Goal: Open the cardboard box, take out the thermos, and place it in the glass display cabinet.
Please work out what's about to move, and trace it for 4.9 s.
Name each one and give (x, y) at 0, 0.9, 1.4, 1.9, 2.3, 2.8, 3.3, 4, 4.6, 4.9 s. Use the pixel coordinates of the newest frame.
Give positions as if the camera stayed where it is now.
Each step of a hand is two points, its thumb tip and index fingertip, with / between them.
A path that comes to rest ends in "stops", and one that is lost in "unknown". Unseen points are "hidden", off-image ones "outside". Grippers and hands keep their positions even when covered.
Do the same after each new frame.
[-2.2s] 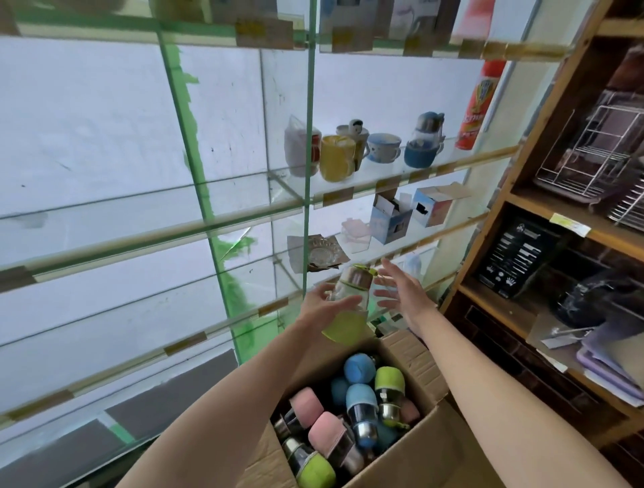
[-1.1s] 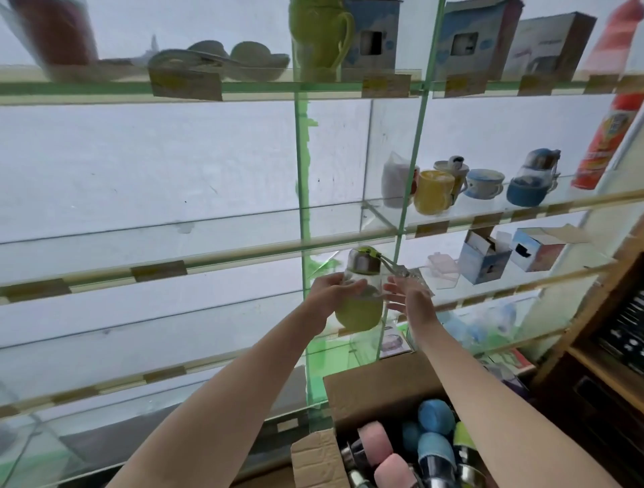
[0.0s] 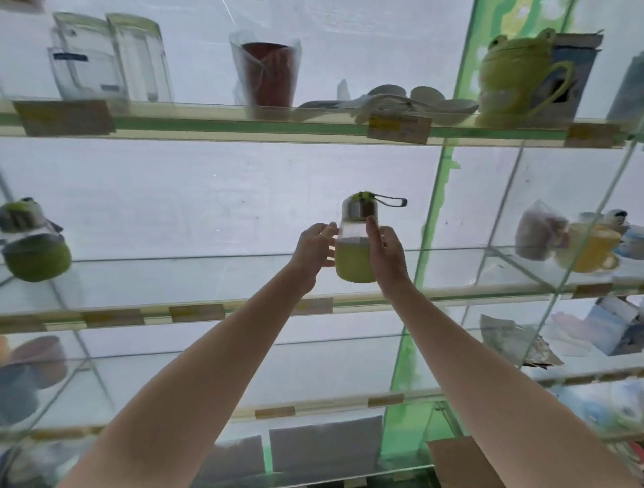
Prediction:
green-sleeved glass bottle: (357, 239) (282, 237) stops
blue-sleeved glass bottle: outside outside outside outside outside outside outside outside (569, 452) (563, 408)
left hand: (333, 225)/(341, 236) (257, 233)/(264, 239) (304, 229)/(307, 238) (463, 304)/(464, 304) (566, 405)/(563, 408) outside outside outside (570, 428)/(568, 454) (537, 377)/(549, 427)
right hand: (370, 219)/(364, 236) (285, 231)/(298, 229) (329, 232)/(335, 234) (490, 305)/(488, 306) (590, 423)/(590, 422) outside outside outside (585, 471)/(582, 435) (562, 414)/(565, 393)

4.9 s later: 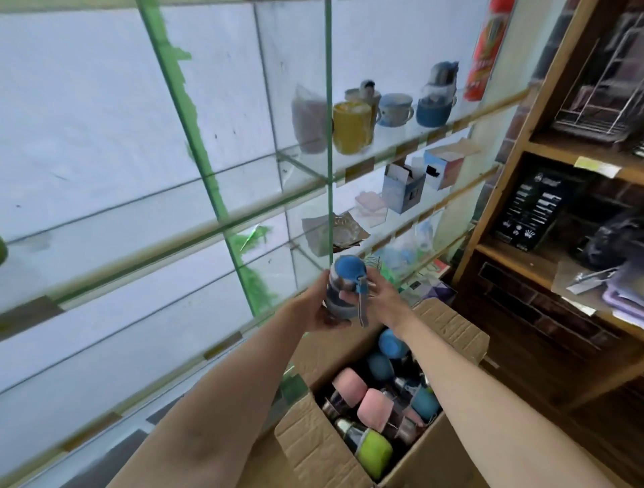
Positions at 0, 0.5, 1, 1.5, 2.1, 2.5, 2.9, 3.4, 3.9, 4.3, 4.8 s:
blue-sleeved glass bottle: (346, 288) (329, 266) (266, 173) (43, 197) outside outside outside outside stops
left hand: (330, 268)/(347, 303) (315, 251)/(327, 251) (227, 156)/(239, 162) (3, 178)/(33, 187) outside outside outside outside outside (177, 260)/(179, 255) (341, 306)/(344, 301)
right hand: (339, 297)/(347, 274) (330, 240)/(334, 238) (262, 146)/(268, 147) (25, 154)/(52, 158) outside outside outside outside outside (192, 252)/(193, 244) (363, 302)/(365, 297)

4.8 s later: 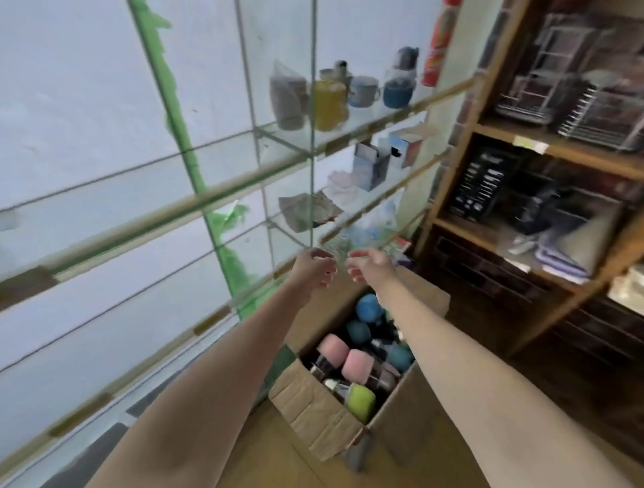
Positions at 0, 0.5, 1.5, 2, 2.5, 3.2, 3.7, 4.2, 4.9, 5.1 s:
pink-sleeved glass bottle with strap: (367, 371) (367, 371) (371, 375) (370, 351) (355, 304) (313, 233) (141, 207) outside outside outside
left hand: (330, 267)/(332, 262) (365, 302)/(368, 302) (367, 348)/(369, 347) (357, 342)/(358, 341) (361, 328)/(340, 295) (332, 231)/(302, 226) (167, 196)/(131, 210) outside outside outside
right hand: (349, 262)/(350, 258) (383, 327)/(385, 321) (374, 385)/(377, 365) (375, 359)/(375, 343) (347, 301)/(352, 295) (333, 177)/(323, 197) (182, 156)/(170, 184) outside outside outside

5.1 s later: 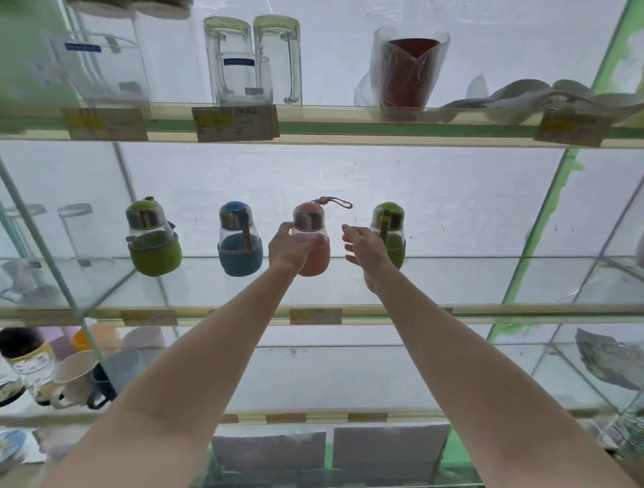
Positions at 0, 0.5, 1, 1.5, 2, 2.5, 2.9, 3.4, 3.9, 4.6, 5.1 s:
green-sleeved glass bottle: outside outside outside outside outside outside outside outside outside outside (576, 289)
left hand: (326, 235)/(299, 226) (375, 234)/(371, 245) (575, 291)/(576, 302) outside outside outside outside outside outside outside outside/(583, 236)
right hand: (344, 225)/(344, 231) (396, 237)/(387, 245) (604, 301)/(583, 307) outside outside outside outside outside outside outside (614, 290)/(600, 287)

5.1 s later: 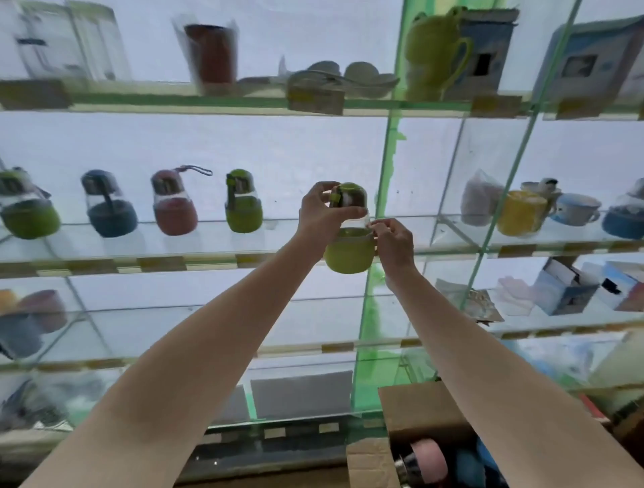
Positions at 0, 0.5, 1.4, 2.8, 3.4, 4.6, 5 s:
green-sleeved glass bottle: (349, 230) (292, 203) (284, 203) stops
left hand: (366, 212)/(341, 187) (303, 188)/(288, 162) (289, 178)/(292, 168) (495, 397)/(493, 390) (473, 471)/(472, 466) outside outside/(481, 467)
right hand: (376, 230)/(367, 228) (315, 200)/(309, 199) (317, 208)/(317, 206) (506, 405)/(502, 402) (512, 487)/(510, 482) (495, 487)/(491, 485) (502, 467)/(498, 464)

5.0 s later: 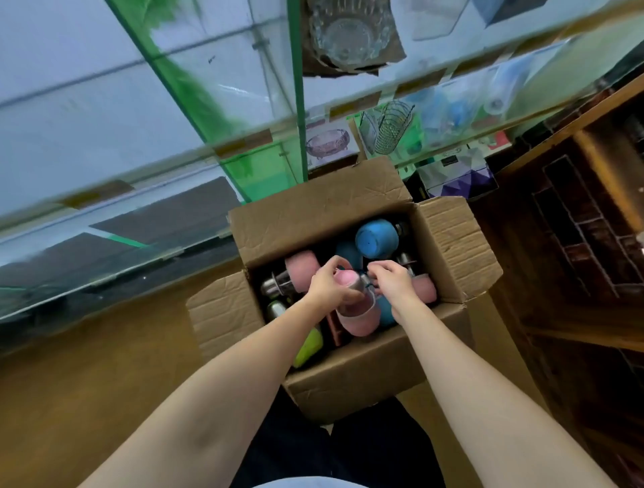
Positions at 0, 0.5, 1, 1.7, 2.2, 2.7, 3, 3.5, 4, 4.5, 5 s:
pink-sleeved glass bottle: (355, 303) (296, 269) (120, 165) hidden hidden hidden hidden hidden hidden hidden hidden
left hand: (362, 297)/(349, 273) (306, 258)/(292, 214) (101, 125)/(44, 17) unknown
right hand: (372, 268)/(367, 267) (333, 230)/(326, 232) (188, 87)/(183, 88) unknown

